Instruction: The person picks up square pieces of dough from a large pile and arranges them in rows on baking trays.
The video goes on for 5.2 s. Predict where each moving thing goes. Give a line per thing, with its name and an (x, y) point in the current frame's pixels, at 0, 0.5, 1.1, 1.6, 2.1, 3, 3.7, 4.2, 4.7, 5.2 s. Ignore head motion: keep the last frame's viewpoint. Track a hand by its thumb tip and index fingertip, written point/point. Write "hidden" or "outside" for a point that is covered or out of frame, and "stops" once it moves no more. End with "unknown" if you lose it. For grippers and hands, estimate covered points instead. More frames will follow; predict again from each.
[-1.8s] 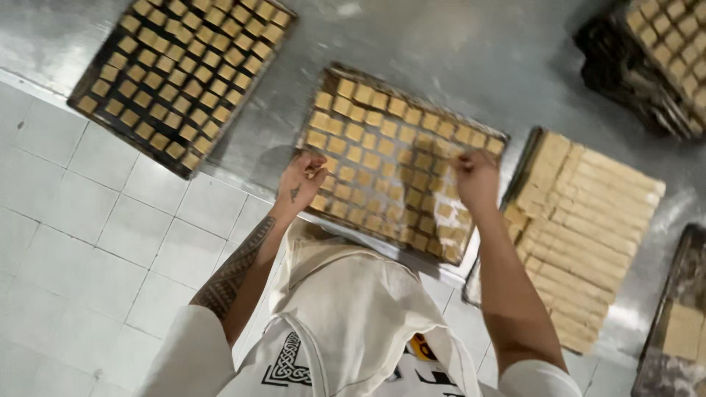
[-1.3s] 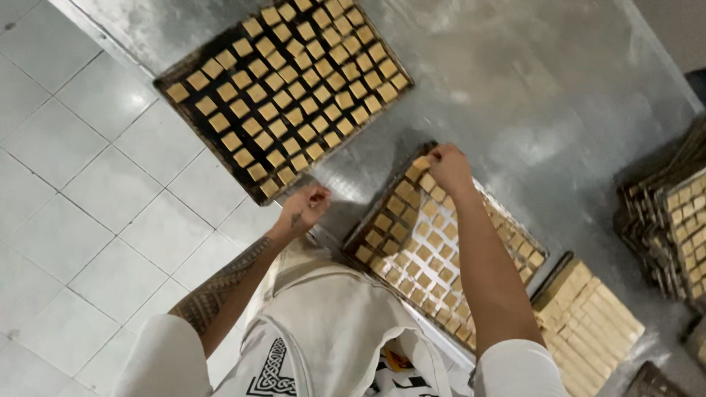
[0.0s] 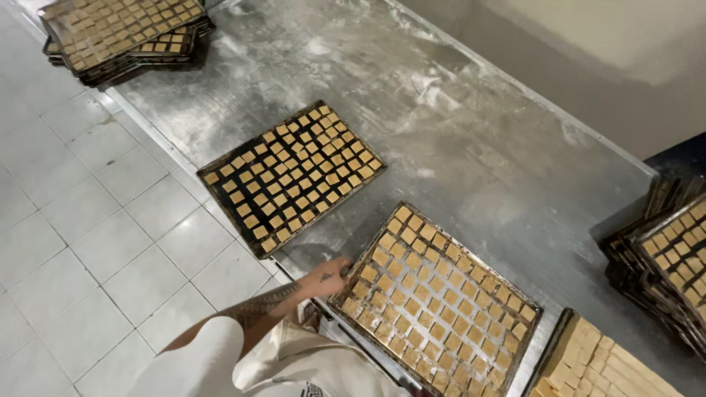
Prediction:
silver baking tray of dough squares: (436, 305) (479, 311) (477, 259) (310, 189) (256, 166) (277, 186) (123, 232) (87, 265) stops
left hand: (346, 279)/(348, 263) (412, 303)/(414, 278) (410, 263)/(413, 241) (272, 221)/(278, 198) (234, 213)/(241, 195) (241, 201)/(247, 184) (261, 207)/(251, 187) (227, 232)/(217, 222) (168, 346)/(167, 340) (155, 291)/(156, 279)
right hand: (448, 360)/(445, 366) (491, 343)/(484, 343) (492, 297)/(484, 293) (409, 263)/(398, 251) (358, 250)/(354, 247) (342, 247)/(340, 242) (385, 280)/(378, 274) (360, 275)/(358, 270) (331, 277)/(332, 272) (307, 284)/(305, 280)

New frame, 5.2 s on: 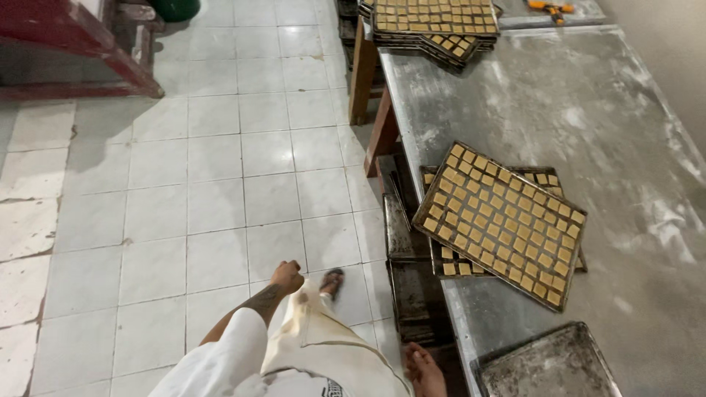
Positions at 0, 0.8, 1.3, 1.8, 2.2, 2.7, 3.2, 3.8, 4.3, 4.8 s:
left hand: (296, 275)/(298, 265) (264, 264)/(261, 256) (245, 254)/(240, 247) (256, 226)/(249, 218) (257, 218)/(251, 210) (218, 200)/(218, 198) (257, 224)/(255, 226) (348, 289)/(346, 289) outside outside
right hand: (413, 343)/(409, 339) (394, 287)/(389, 282) (386, 253)/(381, 251) (396, 209)/(392, 208) (388, 205)/(383, 206) unknown

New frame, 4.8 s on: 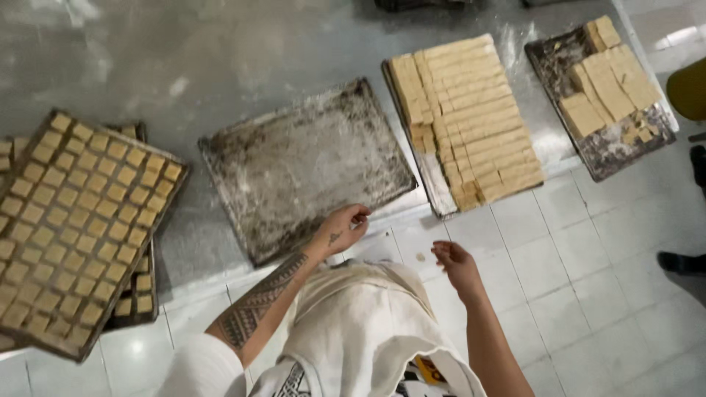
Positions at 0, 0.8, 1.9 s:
left hand: (365, 222)/(365, 212) (358, 192)/(356, 194) (354, 191)/(353, 189)
right hand: (434, 248)/(432, 242) (397, 163)/(398, 153) (381, 156)/(383, 143)

